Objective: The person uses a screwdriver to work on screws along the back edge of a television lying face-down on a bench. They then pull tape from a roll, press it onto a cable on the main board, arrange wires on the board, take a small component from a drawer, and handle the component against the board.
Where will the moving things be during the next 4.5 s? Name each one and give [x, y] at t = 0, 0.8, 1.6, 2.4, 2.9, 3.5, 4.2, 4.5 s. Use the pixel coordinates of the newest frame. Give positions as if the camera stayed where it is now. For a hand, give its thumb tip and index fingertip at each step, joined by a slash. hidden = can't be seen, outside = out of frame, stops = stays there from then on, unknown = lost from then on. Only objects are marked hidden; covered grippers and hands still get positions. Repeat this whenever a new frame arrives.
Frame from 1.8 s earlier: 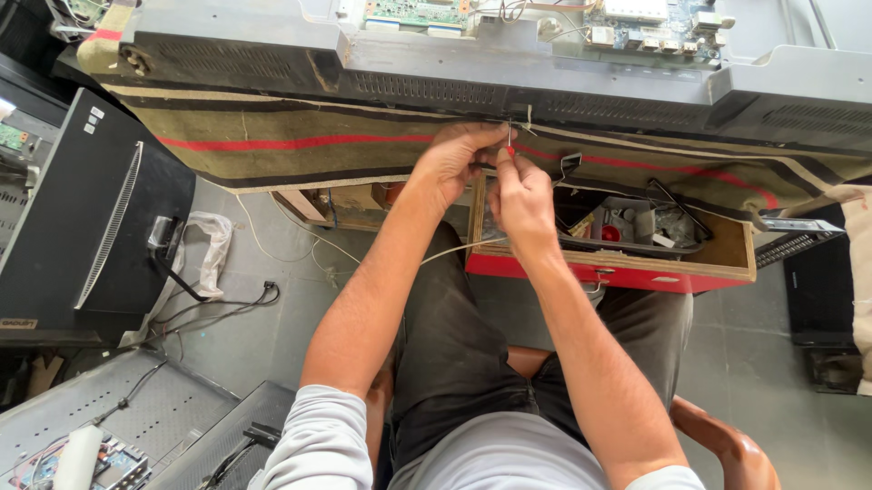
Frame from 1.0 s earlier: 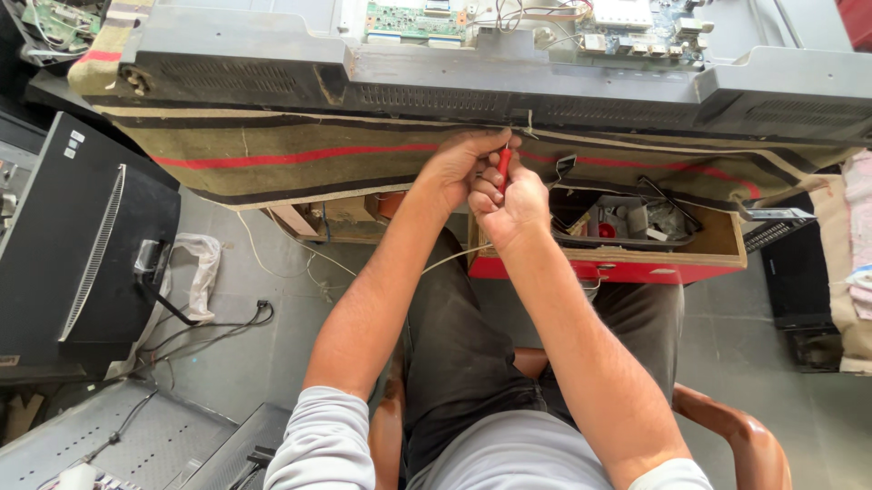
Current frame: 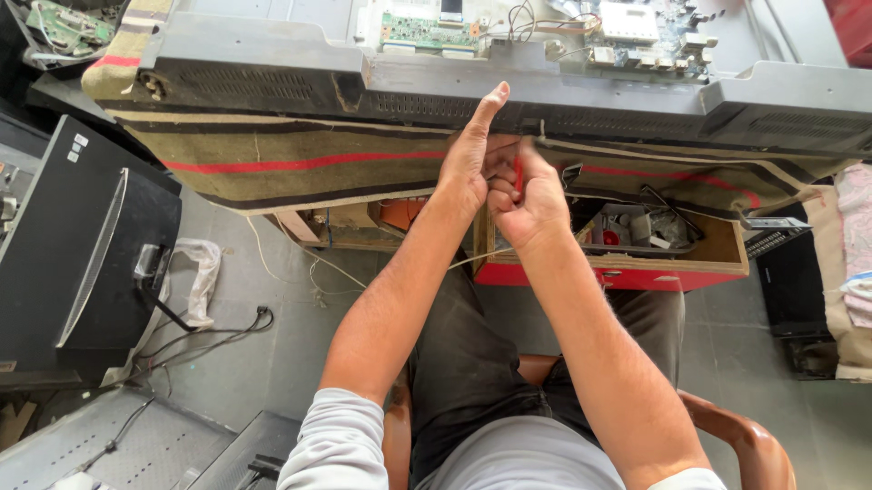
small red-handled screwdriver: [518, 174] [474, 178] [491, 202] [602, 207] [780, 235] [796, 255] [853, 270] [866, 270]
left hand: [501, 93]/[507, 115] [441, 116]/[461, 118] [465, 137]/[473, 128] [604, 113]/[582, 128] [798, 5]/[797, 3] outside [772, 215]/[773, 214] [784, 210]/[784, 213]
right hand: [527, 145]/[515, 157] [487, 162]/[463, 175] [499, 177]/[484, 182] [608, 216]/[589, 217] [784, 243]/[764, 231] [795, 267]/[780, 252] [844, 259]/[851, 245] [855, 256]/[865, 244]

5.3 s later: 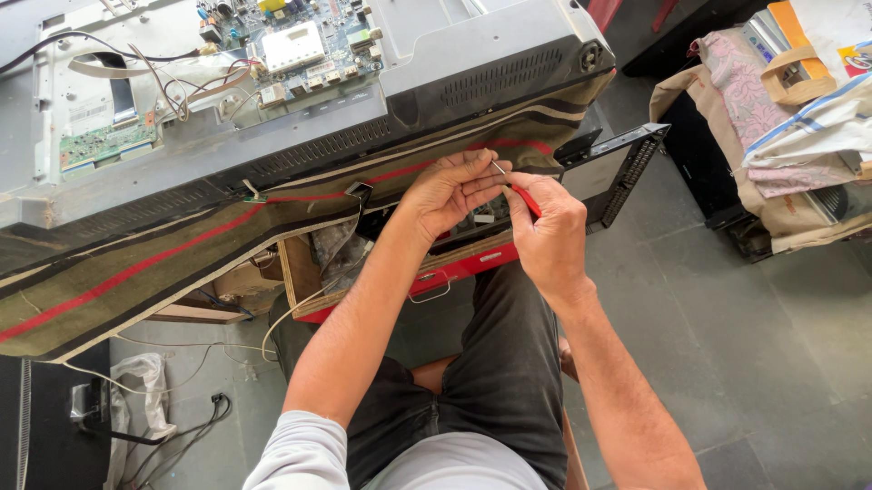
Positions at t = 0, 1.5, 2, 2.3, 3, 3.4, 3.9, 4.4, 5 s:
small red-handled screwdriver: [522, 195] [497, 153] [495, 145] [496, 143] [502, 140] [506, 146] [508, 147] [510, 146] [496, 133]
left hand: [481, 154]/[493, 156] [471, 119]/[480, 118] [471, 118]/[479, 115] [471, 117]/[480, 113] [473, 122]/[483, 113] stops
right hand: [508, 189]/[508, 174] [489, 148]/[489, 131] [486, 139]/[488, 121] [487, 133]/[489, 119] [492, 124]/[495, 116] [495, 129]/[496, 122] [499, 128]/[498, 123] [499, 126]/[498, 120] [499, 127]/[491, 130]

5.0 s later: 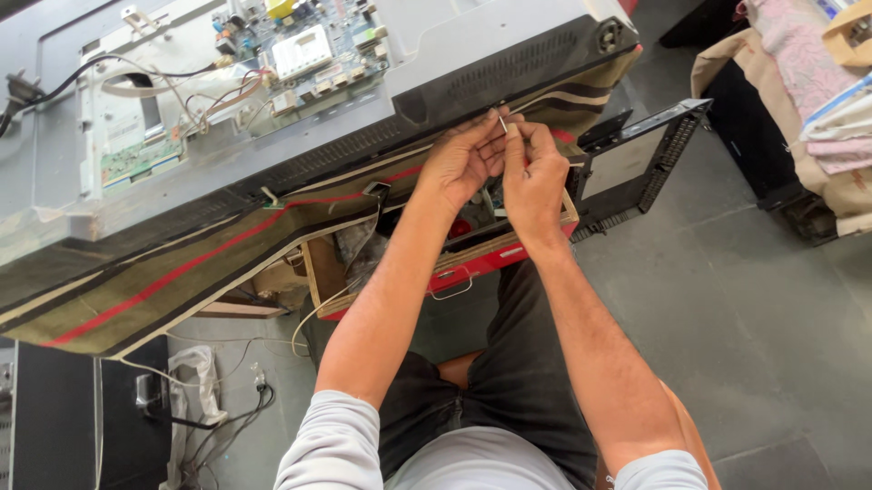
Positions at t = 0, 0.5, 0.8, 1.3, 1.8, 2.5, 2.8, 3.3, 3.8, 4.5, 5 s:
small red-handled screwdriver: [508, 135] [510, 148] [515, 146] [517, 150] [521, 178] [511, 262] [522, 259] [534, 245] [524, 236] [533, 214] [523, 179]
left hand: [490, 116]/[504, 112] [491, 115]/[502, 112] [489, 115]/[500, 112] [484, 116]/[495, 111] [482, 137]/[496, 125] [457, 208]/[469, 201] [471, 195]/[483, 196] [483, 183]/[494, 186] [484, 175]/[495, 178] [492, 158]/[503, 154] [488, 129]/[497, 124]
right hand: [511, 129]/[503, 131] [498, 133]/[510, 133] [504, 135]/[510, 134] [507, 140]/[510, 137] [510, 168]/[518, 160] [496, 252]/[506, 248] [505, 253]/[512, 243] [519, 237]/[523, 226] [515, 234]/[520, 223] [523, 208]/[530, 196] [513, 171]/[520, 161]

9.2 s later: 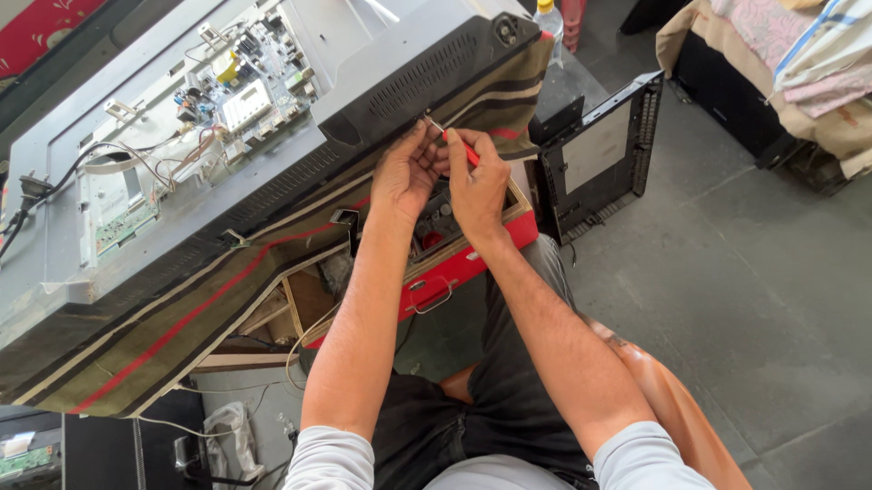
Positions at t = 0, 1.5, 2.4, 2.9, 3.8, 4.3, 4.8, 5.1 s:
small red-handled screwdriver: [463, 148] [461, 152] [458, 143] [446, 144] [434, 135] [430, 138] stops
right hand: [450, 135]/[448, 136] [449, 136]/[449, 136] [447, 137]/[451, 130] [438, 143]/[450, 132] [434, 137]/[440, 140] [427, 137]/[437, 137] [419, 144]/[429, 135] [416, 133]/[423, 134]

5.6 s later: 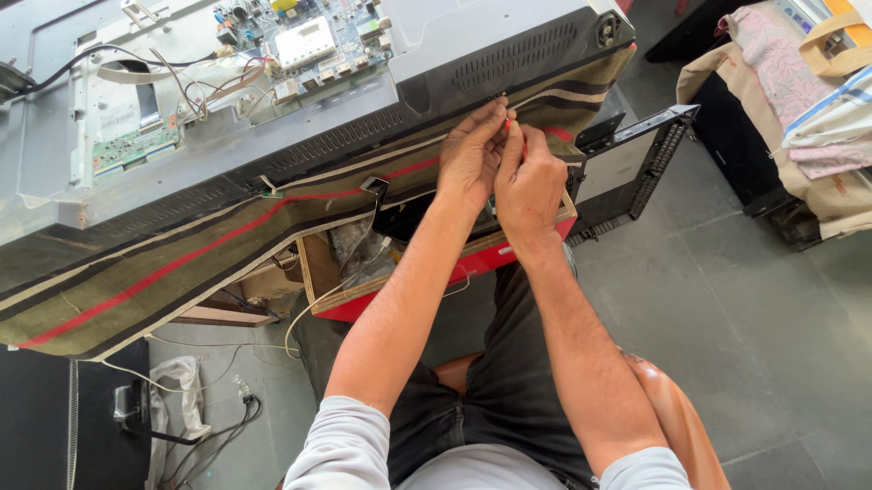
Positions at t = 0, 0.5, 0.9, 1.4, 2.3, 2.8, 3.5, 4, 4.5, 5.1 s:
small red-handled screwdriver: [514, 127] [511, 135] [508, 135] [505, 136] [504, 124] [502, 117] [500, 132] [499, 122] [496, 132] [493, 110]
left hand: [498, 113]/[502, 103] [496, 110]/[502, 101] [494, 109]/[500, 101] [465, 89]/[485, 99] [493, 112]/[502, 106] [490, 107]/[497, 100] [486, 104]/[497, 101] [412, 77]/[449, 89] [407, 75]/[446, 86] [399, 64]/[441, 83]
right hand: [511, 128]/[515, 129] [505, 130]/[513, 133] [503, 128]/[510, 130] [499, 130]/[507, 124] [511, 121]/[500, 138] [508, 102]/[510, 128] [495, 123]/[504, 129] [509, 112]/[508, 127] [485, 126]/[495, 123] [492, 117]/[486, 127]

